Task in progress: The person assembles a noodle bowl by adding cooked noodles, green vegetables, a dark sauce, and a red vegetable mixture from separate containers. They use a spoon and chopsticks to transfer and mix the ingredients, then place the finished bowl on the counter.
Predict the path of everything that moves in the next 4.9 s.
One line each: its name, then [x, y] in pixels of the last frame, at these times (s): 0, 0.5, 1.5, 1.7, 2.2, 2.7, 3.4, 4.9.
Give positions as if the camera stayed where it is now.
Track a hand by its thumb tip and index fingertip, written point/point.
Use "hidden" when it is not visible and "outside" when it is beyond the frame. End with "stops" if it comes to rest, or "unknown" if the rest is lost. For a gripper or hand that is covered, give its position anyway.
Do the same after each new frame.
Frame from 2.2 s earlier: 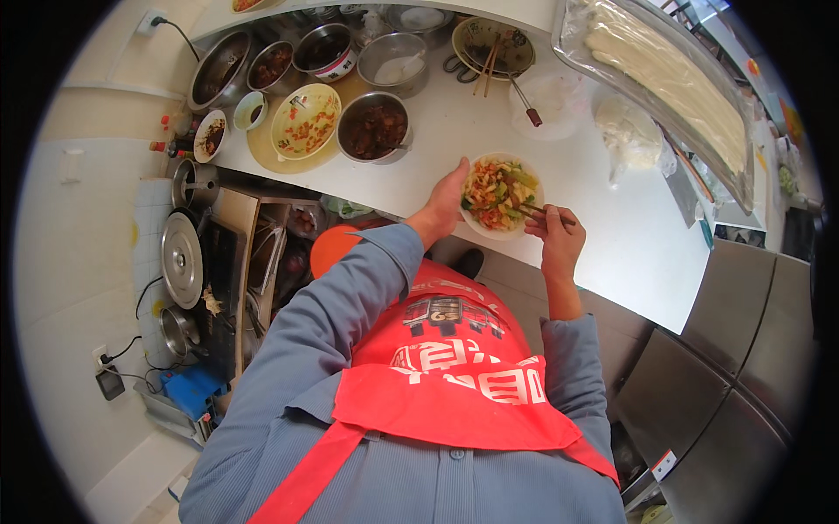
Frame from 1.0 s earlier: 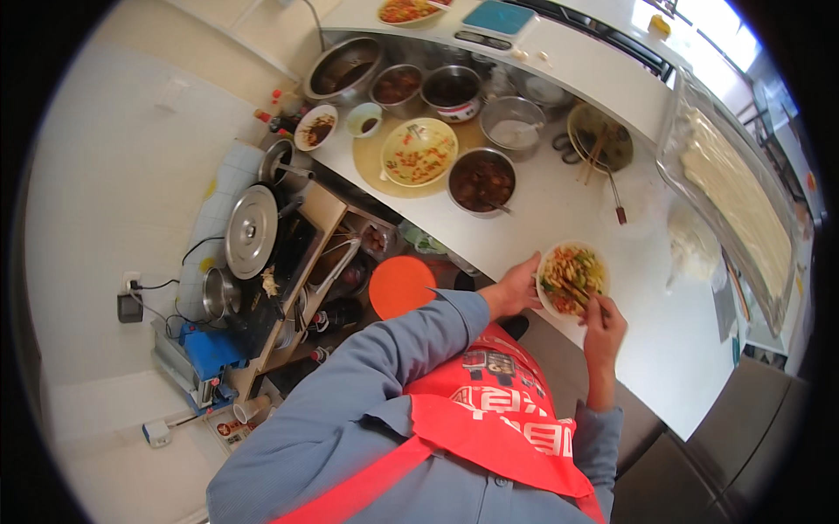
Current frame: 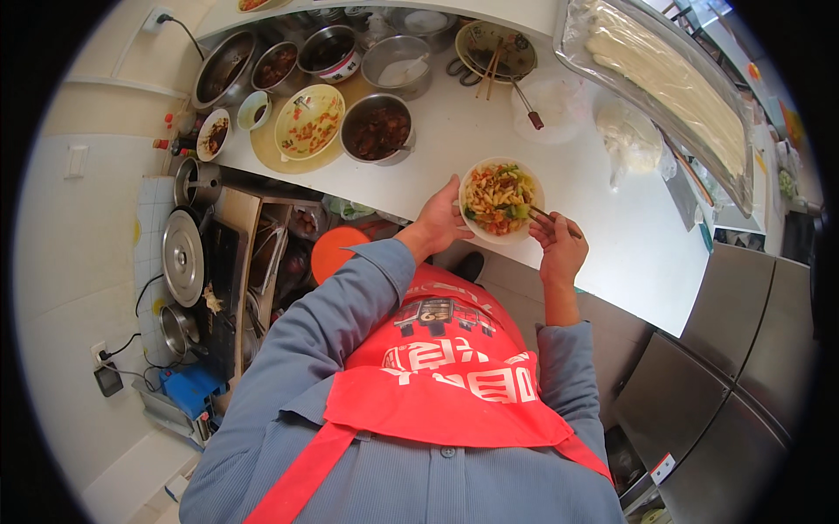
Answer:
pair of dark chopsticks: [548, 219] [536, 191] [530, 203] [536, 212] [532, 208] [533, 196] [547, 228] [548, 224]
left hand: [456, 175]/[475, 194] [463, 184]/[483, 199] [463, 169]/[486, 183] [462, 170]/[482, 184] [461, 174]/[481, 188] [464, 171]/[478, 186] [462, 175]/[481, 187] [474, 190]/[492, 205]
right hand: [561, 216]/[551, 214] [553, 194]/[545, 195] [552, 205]/[543, 207] [556, 207]/[548, 208] [557, 214]/[548, 211] [551, 208]/[545, 206] [563, 233]/[557, 228] [565, 220]/[556, 219]

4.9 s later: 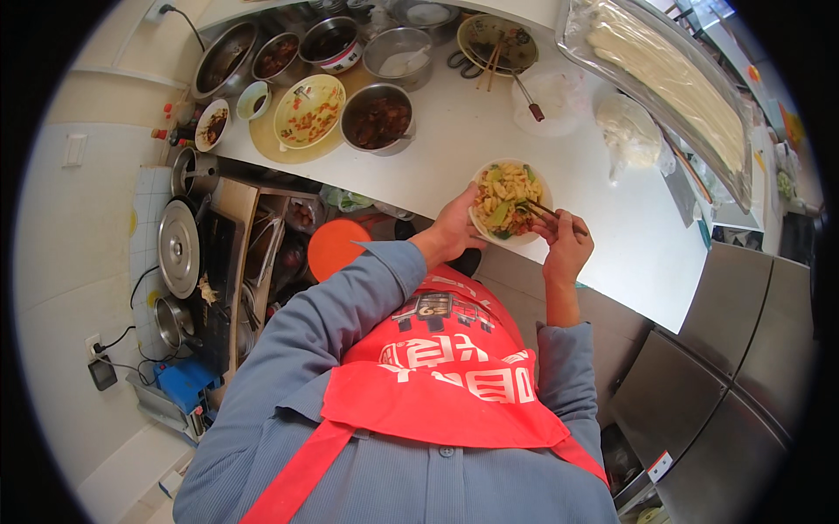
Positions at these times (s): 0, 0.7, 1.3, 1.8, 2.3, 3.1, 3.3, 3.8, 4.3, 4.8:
pair of dark chopsticks: [548, 215] [509, 223] [522, 245] [506, 224] [504, 205] [549, 216] [557, 220] stops
yellow patterned bowl with tomato remains: [309, 111] [309, 111] [309, 111] [309, 111] [309, 111] [309, 111] [309, 111] [309, 111] [309, 111] [324, 124]
steel pot of dark meat sauce with spoon: [376, 117] [376, 117] [376, 117] [376, 117] [376, 117] [376, 117] [376, 117] [376, 117] [376, 117] [430, 133]
left hand: [473, 180]/[491, 197] [477, 181]/[497, 205] [471, 185]/[490, 211] [470, 184]/[491, 209] [471, 184]/[490, 210] [480, 180]/[503, 204] [485, 191]/[493, 212] [378, 220]/[383, 227] [319, 160]/[327, 162] [334, 161]/[340, 152]
right hand: [565, 212]/[556, 211] [519, 235]/[519, 228] [526, 251]/[525, 244] [510, 232]/[509, 225] [510, 221]/[510, 215] [556, 214]/[554, 212] [557, 243]/[561, 235] [501, 261]/[500, 266] [407, 155]/[404, 165] [460, 167]/[462, 171]

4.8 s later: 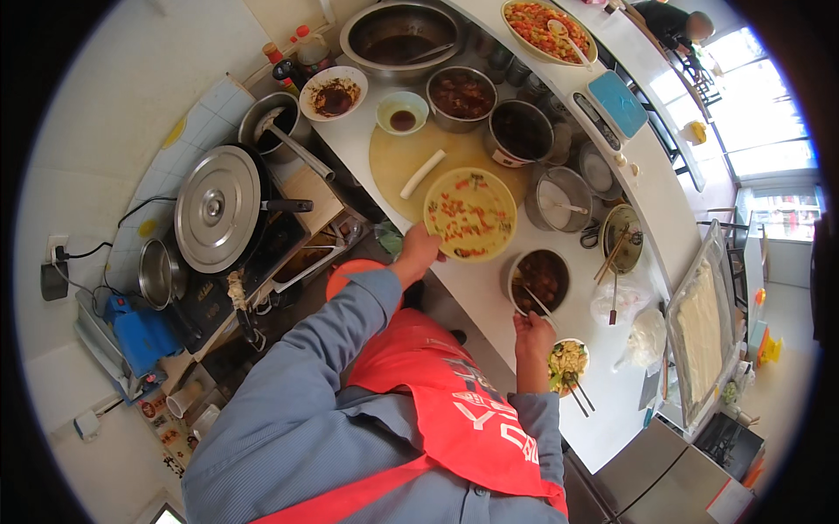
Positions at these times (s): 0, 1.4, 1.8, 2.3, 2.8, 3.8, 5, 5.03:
yellow patterned bowl with tomato remains: [469, 215] [516, 260] stops
steel pot of dark meat sauce with spoon: [537, 282] [573, 302] stops
cleaver with green handle: [649, 393] [649, 393] [649, 393] [641, 390] [615, 455] [453, 212] [453, 204] [453, 203]
white scallion stalk: [422, 173] [422, 173] [422, 173] [422, 173] [422, 173] [426, 195] [383, 213] [382, 214]
left hand: [439, 237]/[446, 230] [440, 309]/[423, 324] [374, 345]/[373, 343] [391, 377]/[391, 365] [398, 253]/[393, 240] [428, 205]/[433, 198] [424, 210]/[432, 204] [424, 210]/[432, 204]
right hand: [532, 310]/[531, 314] [593, 429]/[586, 429] [629, 410]/[638, 406] [627, 407]/[629, 410] [574, 473]/[573, 475] [461, 282]/[467, 281] stops

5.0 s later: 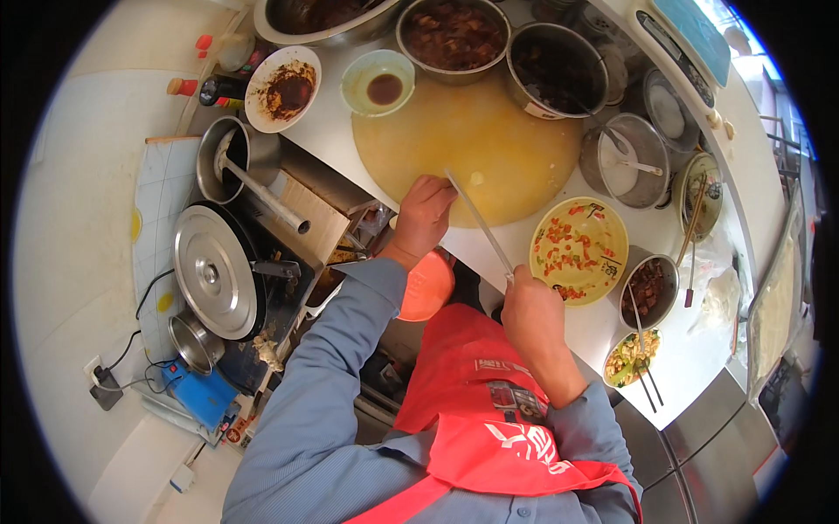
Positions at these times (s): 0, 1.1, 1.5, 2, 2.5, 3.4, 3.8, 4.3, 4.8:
cleaver with green handle: [482, 227] [473, 228] [456, 198] [488, 233] [488, 220] [471, 225] [480, 225] [484, 224] [496, 253]
white scallion stalk: [397, 220] [397, 220] [399, 197] [402, 168] stops
left hand: [450, 198]/[457, 192] [449, 196]/[455, 194] [447, 199]/[451, 194] [433, 156]/[434, 147] [473, 195]/[463, 181] [462, 189]/[458, 182] [464, 191]/[460, 182] [462, 189]/[459, 181] [444, 154]/[463, 157]
right hand: [514, 286]/[519, 285] [509, 288]/[513, 286] [492, 260]/[494, 256] [506, 282]/[513, 286] [507, 269]/[513, 274] [502, 270]/[508, 274] [505, 270]/[512, 273] [504, 267]/[510, 274] [503, 278]/[505, 287]

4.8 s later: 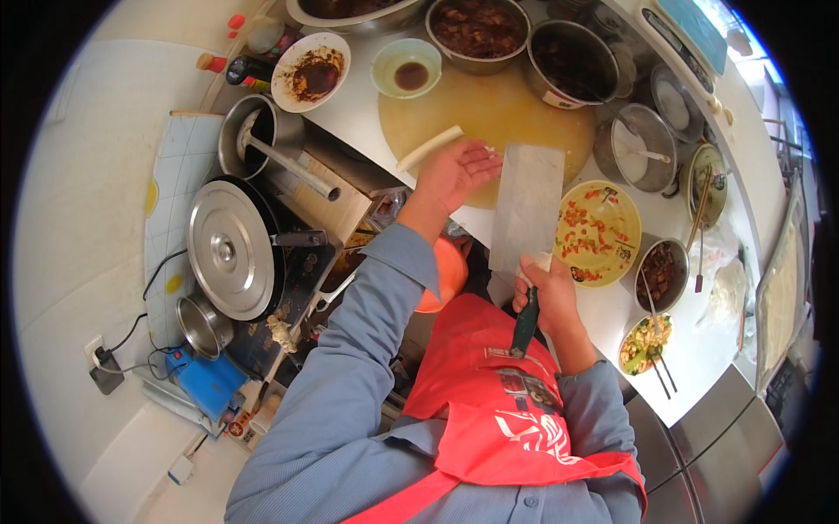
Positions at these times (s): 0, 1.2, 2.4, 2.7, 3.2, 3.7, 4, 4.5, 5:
cleaver with green handle: [527, 216] [651, 314] [657, 415] [651, 403] [608, 344] [498, 192] [498, 144] [505, 158] [505, 158]
white scallion stalk: [429, 148] [429, 148] [429, 148] [429, 148] [438, 139] [400, 189] [431, 286] [571, 380] [619, 459]
left hand: [466, 140]/[483, 143] [645, 329]/[658, 284] [636, 364]/[652, 346] [668, 367]/[669, 350] [445, 166]/[441, 148] [402, 203]/[402, 204] [418, 276]/[427, 286] [574, 357]/[569, 353] [607, 442]/[607, 434]
right hand: [524, 257]/[526, 266] [590, 355]/[586, 361] [633, 418]/[629, 420] [624, 410]/[619, 416] [587, 375]/[588, 378] [488, 222]/[491, 219] [485, 198]/[493, 190] [588, 390]/[579, 392] [613, 456]/[613, 453]

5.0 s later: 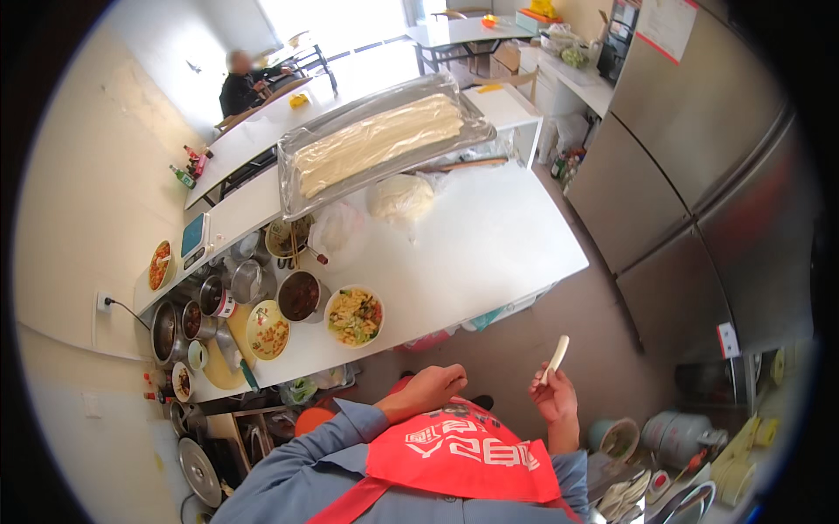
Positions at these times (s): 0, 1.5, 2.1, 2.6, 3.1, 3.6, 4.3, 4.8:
white scallion stalk: [556, 359] [662, 216] [665, 227] [621, 279] hidden hidden hidden hidden
stainless steel refrigerator door: [627, 194] [622, 187] [634, 187] [600, 166] [597, 167] [610, 176] [623, 196] [623, 196]
left hand: [462, 381]/[458, 378] [580, 251]/[571, 258] [590, 232]/[584, 235] [602, 202]/[585, 182] [598, 203]/[583, 185] [636, 215]/[621, 206] [442, 344]/[445, 344] [371, 339]/[361, 334]
right hand: [550, 367]/[545, 366] [659, 224]/[659, 229] [662, 235]/[663, 239] [612, 287]/[619, 291] [619, 216]/[621, 219] [607, 279]/[606, 278] [636, 261]/[634, 260] [642, 260]/[639, 261]

